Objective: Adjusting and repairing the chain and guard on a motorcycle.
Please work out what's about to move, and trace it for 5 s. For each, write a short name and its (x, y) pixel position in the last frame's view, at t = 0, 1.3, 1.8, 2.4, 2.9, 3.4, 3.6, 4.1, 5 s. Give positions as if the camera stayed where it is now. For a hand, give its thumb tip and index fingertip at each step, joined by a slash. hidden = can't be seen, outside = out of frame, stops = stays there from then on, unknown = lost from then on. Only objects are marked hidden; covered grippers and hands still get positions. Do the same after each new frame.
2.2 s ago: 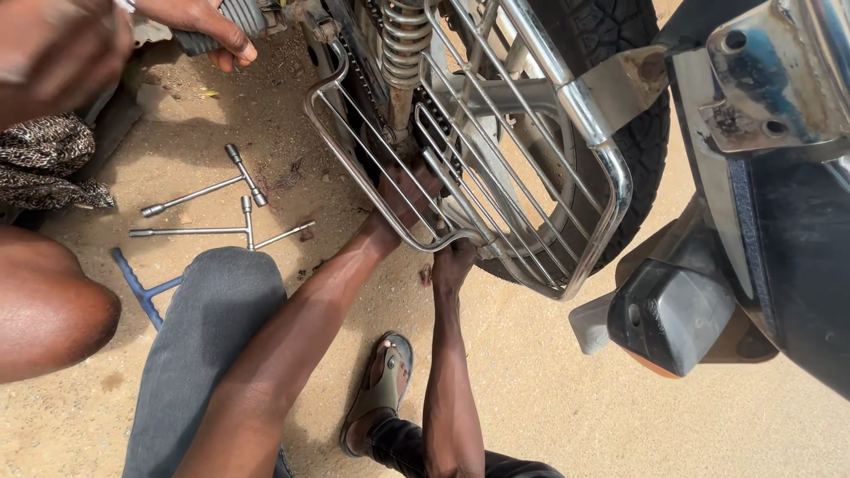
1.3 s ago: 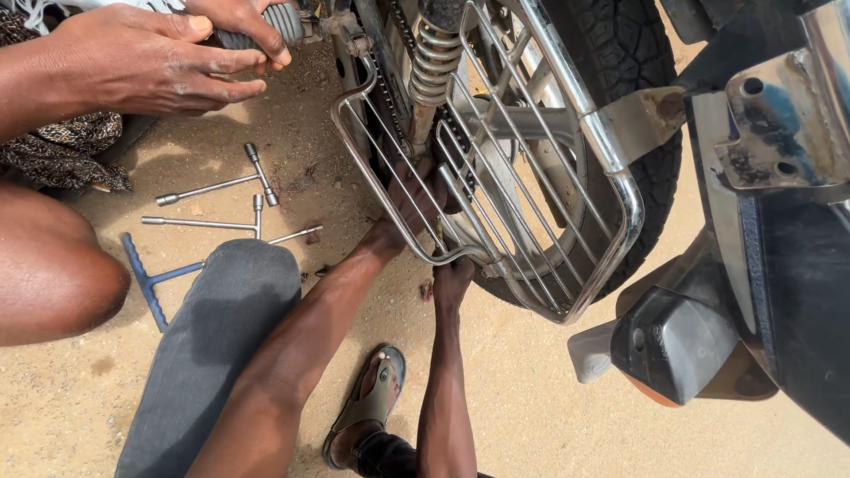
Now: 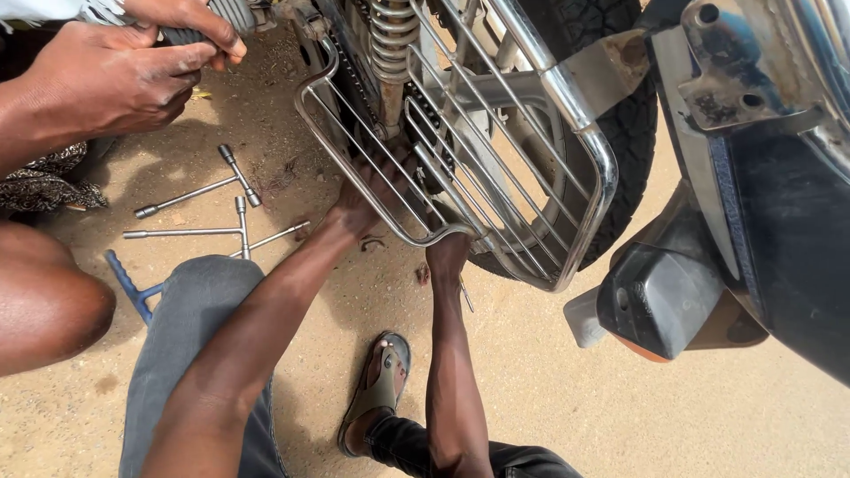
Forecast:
yellow-handled screwdriver: (462, 287) hidden (414, 230) (335, 325) hidden hidden hidden hidden hidden
left hand: (404, 183)/(406, 151) (419, 182)/(418, 164) (394, 201)/(397, 204) (376, 248)/(378, 235) (390, 268)/(395, 253) (381, 272)/(382, 260) (378, 266)/(377, 253) (372, 254)/(372, 237) (376, 259)/(378, 238)
right hand: (432, 213)/(437, 233) (430, 212)/(427, 225) (414, 233)/(417, 224) (437, 188)/(440, 199) (442, 163)/(442, 169) (446, 176)/(436, 183) (445, 176)/(442, 176) (446, 175)/(433, 182) (431, 190)/(439, 185)

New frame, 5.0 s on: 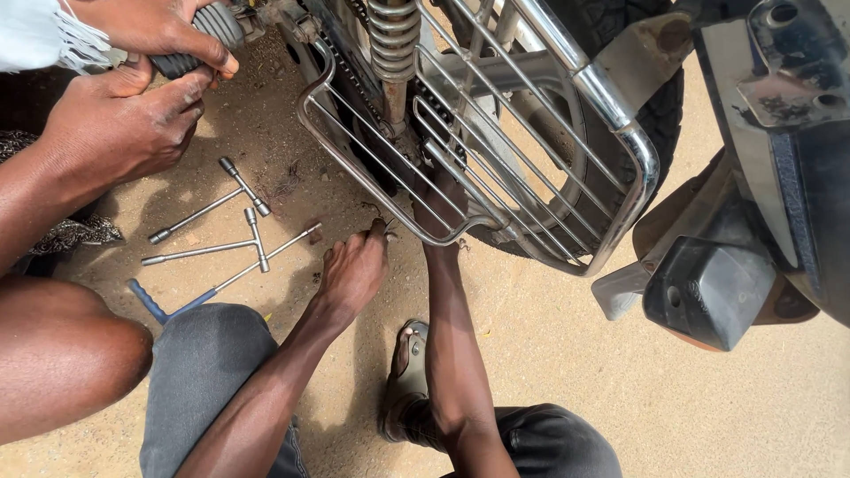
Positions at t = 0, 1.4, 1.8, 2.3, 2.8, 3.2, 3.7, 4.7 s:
yellow-handled screwdriver: hidden (470, 250) (465, 263) (468, 292) (475, 301) (494, 255) (476, 230) (476, 209)
left hand: (377, 253)/(376, 231) (430, 228)/(436, 247) (407, 227)/(404, 231) (395, 214)/(395, 197) (431, 189)/(437, 155) (422, 198)/(437, 175) (416, 199)/(435, 164) (400, 199)/(382, 167)
right hand: (424, 173)/(432, 166) (493, 267)/(497, 274) (487, 278)/(497, 285) (500, 290)/(498, 285) (510, 300)/(506, 292) (505, 276)/(503, 274) (484, 250)/(479, 252) (482, 225)/(477, 225)

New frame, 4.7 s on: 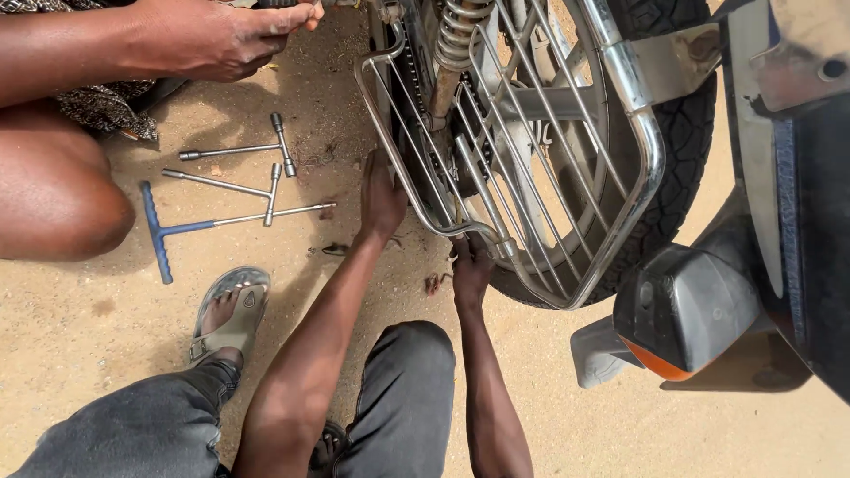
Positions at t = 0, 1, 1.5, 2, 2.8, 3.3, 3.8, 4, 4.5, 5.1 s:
yellow-handled screwdriver: (458, 219) (438, 211) (443, 212) (448, 192) (452, 223) (450, 220) (458, 228) (456, 210) (460, 236) (461, 202)
left hand: (391, 181)/(386, 145) (431, 155)/(425, 120) (427, 157)/(417, 113) (425, 154)/(414, 111) (428, 177)/(413, 130) (458, 183)/(448, 175) (424, 171)/(425, 165) (427, 170)/(428, 169) (424, 174)/(425, 171) (430, 169)/(422, 181)
right hand: (459, 236)/(454, 236) (443, 235)/(438, 244) (448, 230)/(445, 231) (454, 228)/(448, 247) (459, 248)/(452, 261) (453, 233)/(442, 243) (461, 251)/(455, 258) (467, 252)/(459, 260) (467, 258)/(464, 255) (479, 251)/(480, 239)

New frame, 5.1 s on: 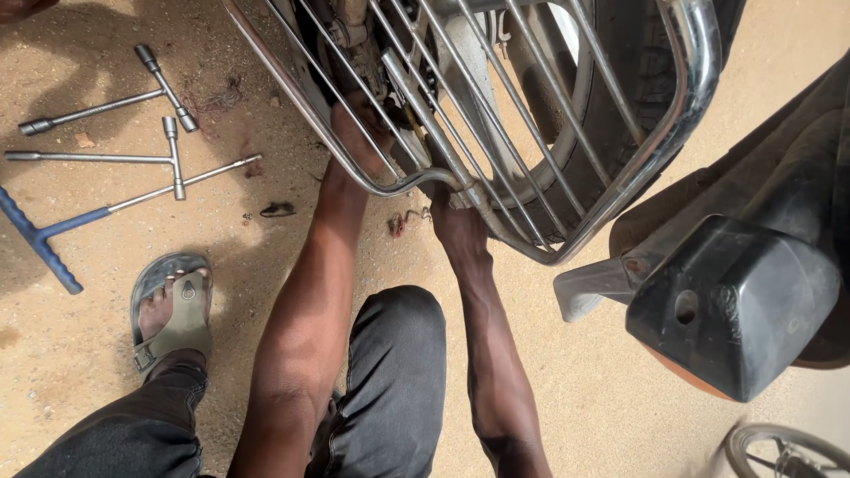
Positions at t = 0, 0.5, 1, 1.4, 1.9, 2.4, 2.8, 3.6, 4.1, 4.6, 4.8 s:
yellow-handled screwdriver: (413, 126) (419, 152) (433, 186) (433, 185) (427, 185) (426, 188) (404, 144) (393, 129) (407, 146) (410, 149) (414, 170)
left hand: (368, 89)/(360, 107) (370, 90)/(371, 91) (361, 80)/(362, 91) (365, 75)/(366, 81) (363, 73)/(366, 63) (362, 74)/(367, 77) (339, 81)/(351, 78) (355, 82)/(363, 84) (371, 90)/(374, 87) (378, 96)/(372, 80) (376, 95)/(369, 80)
right hand: (444, 183)/(443, 167) (434, 183)/(429, 190) (444, 205)/(442, 220) (445, 208)/(443, 227) (439, 210)/(440, 229) (440, 209)/(440, 205) (416, 184)/(417, 184) (420, 188)/(418, 172) (423, 185)/(420, 182) (422, 188)/(424, 183) (423, 197)/(425, 181)

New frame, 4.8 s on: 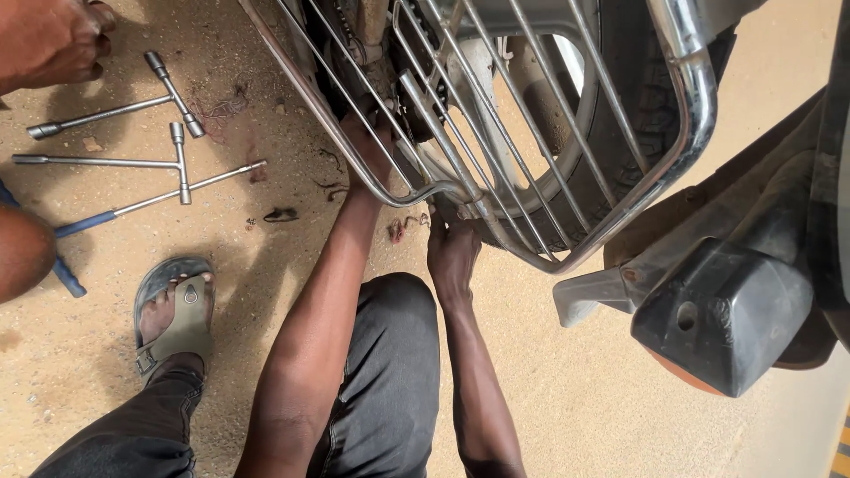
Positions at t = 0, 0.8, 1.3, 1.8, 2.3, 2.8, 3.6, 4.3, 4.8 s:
yellow-handled screwdriver: (426, 179) (424, 171) (416, 157) (406, 161) (403, 117) (406, 156) (404, 157) (394, 111) (397, 180)
left hand: (389, 105)/(382, 90) (390, 99)/(391, 90) (390, 104)/(383, 96) (377, 93)/(376, 87) (385, 99)/(381, 94) (363, 95)/(365, 86) (374, 100)/(367, 88) (374, 94)/(369, 88) (371, 91)/(370, 82)
right hand: (435, 206)/(437, 190) (437, 200)/(437, 189) (427, 198)/(426, 191) (419, 201)/(416, 179) (416, 182)/(410, 177) (413, 189)/(409, 184) (409, 189)/(410, 165) (404, 162)/(399, 171) (401, 204)/(404, 183)

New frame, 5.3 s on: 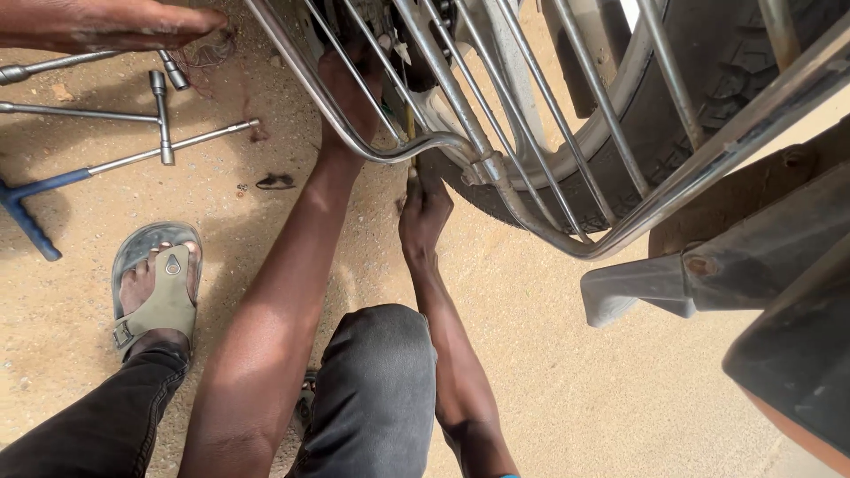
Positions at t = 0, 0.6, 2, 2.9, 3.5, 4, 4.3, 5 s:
yellow-handled screwdriver: (410, 130) (400, 61) (462, 159) (435, 175) (432, 110) (428, 123) (431, 128) (415, 110)
left hand: (378, 47)/(375, 40) (380, 47)/(377, 42) (402, 72)/(424, 23) (379, 75)/(380, 73) (407, 52)/(407, 12) (378, 33)/(375, 12) (378, 45)/(345, 17) (339, 12)/(348, 10)
right hand: (412, 167)/(412, 149) (415, 133)/(414, 140) (461, 185)/(471, 160) (439, 205)/(446, 183) (445, 147)/(441, 152) (433, 149)/(430, 149) (426, 138)/(416, 157) (425, 159)/(430, 140)

